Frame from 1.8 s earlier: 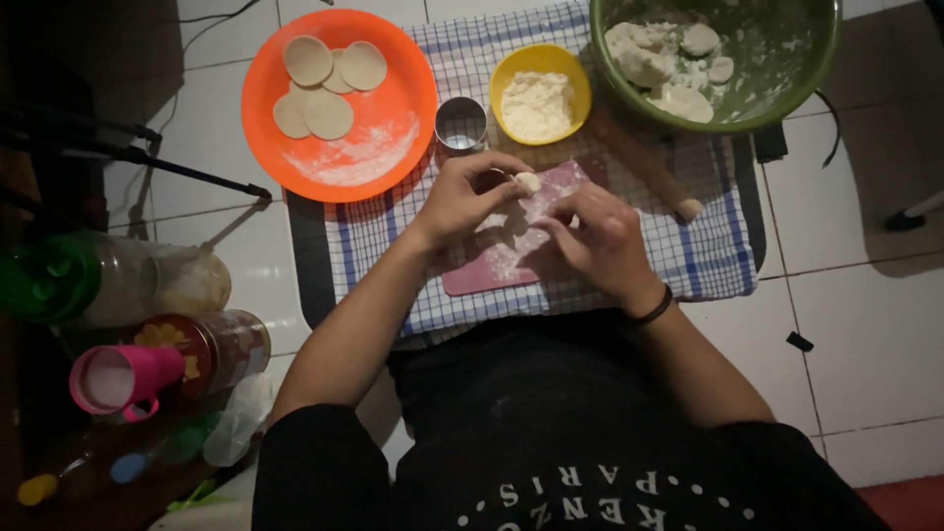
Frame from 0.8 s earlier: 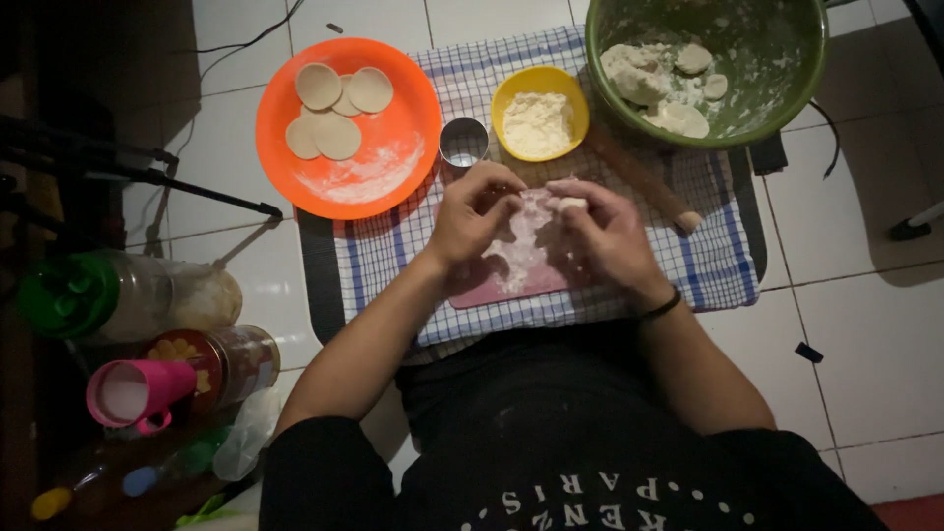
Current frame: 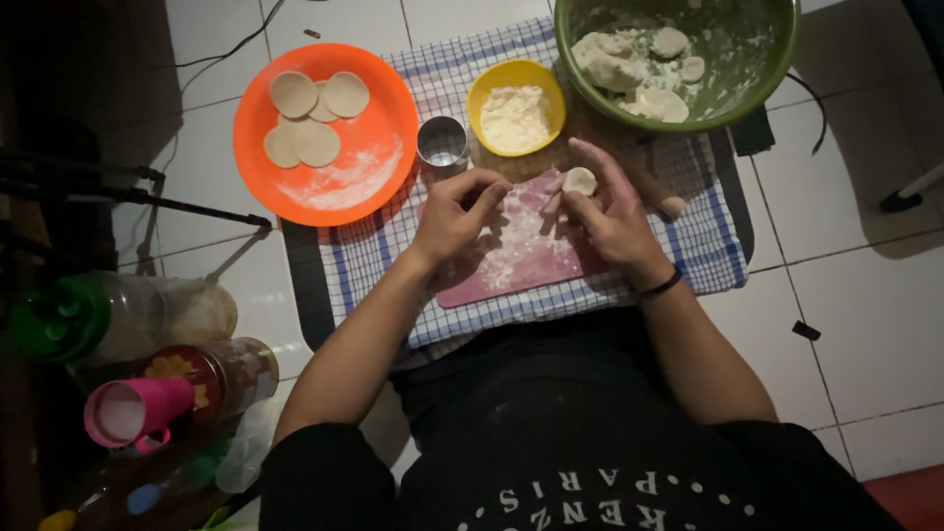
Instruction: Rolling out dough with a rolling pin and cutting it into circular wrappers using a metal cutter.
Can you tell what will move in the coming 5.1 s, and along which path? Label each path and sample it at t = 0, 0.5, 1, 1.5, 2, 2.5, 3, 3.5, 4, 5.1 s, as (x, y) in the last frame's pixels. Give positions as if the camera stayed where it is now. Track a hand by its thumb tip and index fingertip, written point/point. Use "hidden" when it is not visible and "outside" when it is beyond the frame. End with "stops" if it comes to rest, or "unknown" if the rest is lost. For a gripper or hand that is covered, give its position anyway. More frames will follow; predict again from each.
small piece of white dough: (580, 181) (572, 196) (577, 198) (570, 205) (571, 188) (562, 198) (573, 193) (574, 203) stops
right hand: (567, 195)/(574, 140) (569, 191)/(551, 193) (571, 200)/(563, 189) (566, 203)/(548, 207) (556, 204)/(549, 160) (537, 220)/(540, 196) (563, 205)/(570, 157) (560, 211)/(554, 192) (567, 204)/(560, 195) (563, 206)/(549, 216)

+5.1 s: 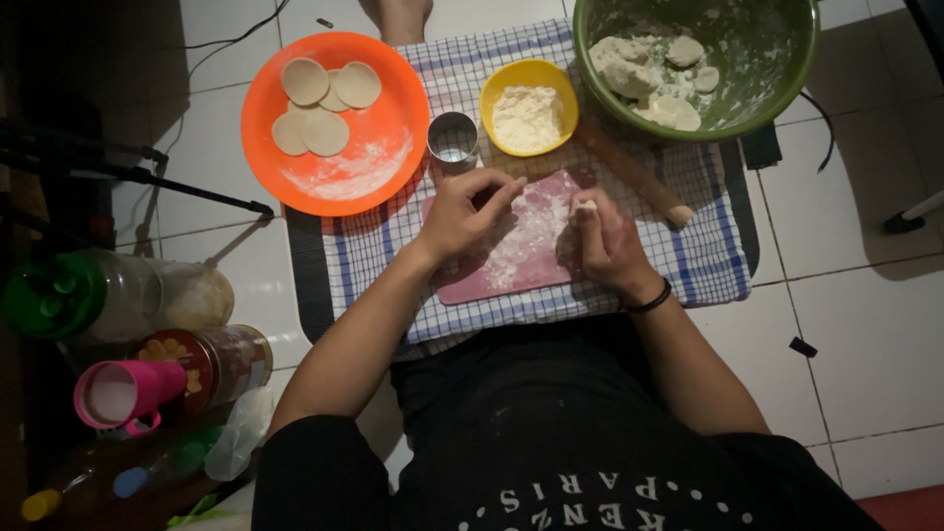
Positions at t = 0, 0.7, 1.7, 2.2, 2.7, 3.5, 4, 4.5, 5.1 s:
small piece of white dough: (586, 207) (586, 214) (582, 215) (568, 211) (576, 201) (597, 200) (589, 187) (600, 190) (602, 187)
right hand: (576, 207)/(560, 216) (559, 220)/(556, 212) (577, 213)/(568, 211) (559, 212)/(551, 198) (553, 215)/(567, 181) (619, 179)/(583, 163) (612, 184)/(579, 160) (621, 181)/(594, 169) (614, 182)/(591, 177)

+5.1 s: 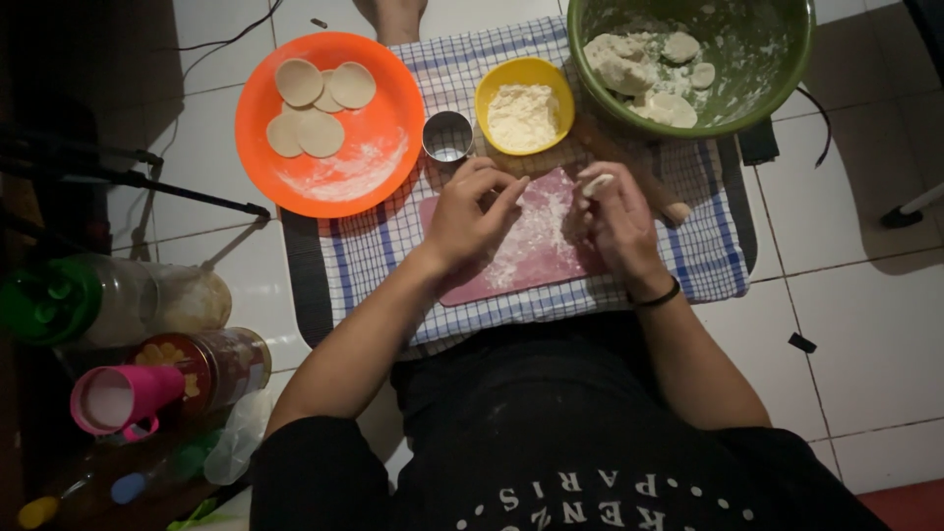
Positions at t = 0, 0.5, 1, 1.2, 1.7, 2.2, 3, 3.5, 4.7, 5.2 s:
small piece of white dough: (597, 184) (584, 196) (570, 209) (567, 203) (570, 211) (587, 203) (573, 193) (575, 199) (579, 194) (577, 202)
right hand: (609, 179)/(586, 175) (580, 195)/(562, 191) (572, 202)/(550, 206) (556, 207)/(553, 180) (558, 212)/(550, 197) (592, 200)/(571, 204) (573, 200)/(580, 146) (550, 204)/(556, 174) (560, 201)/(563, 167) (564, 203)/(554, 197)

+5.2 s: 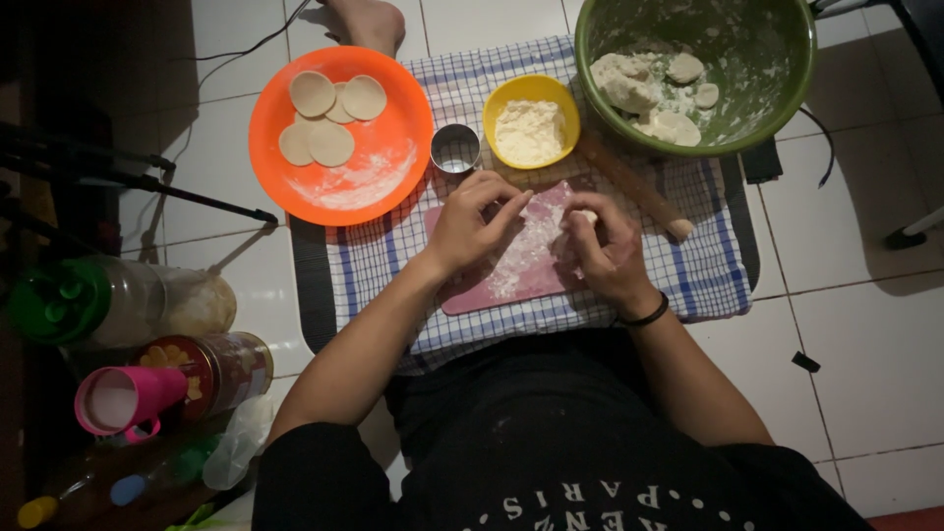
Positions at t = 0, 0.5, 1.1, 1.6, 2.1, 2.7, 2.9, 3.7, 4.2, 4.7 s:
right hand: (573, 217)/(562, 212) (603, 216)/(577, 219) (581, 208)/(565, 205) (561, 221)/(558, 198) (606, 208)/(584, 214) (585, 209)/(568, 222) (588, 206)/(563, 202) (591, 209)/(567, 207) (581, 208)/(561, 203) (570, 213)/(562, 207)

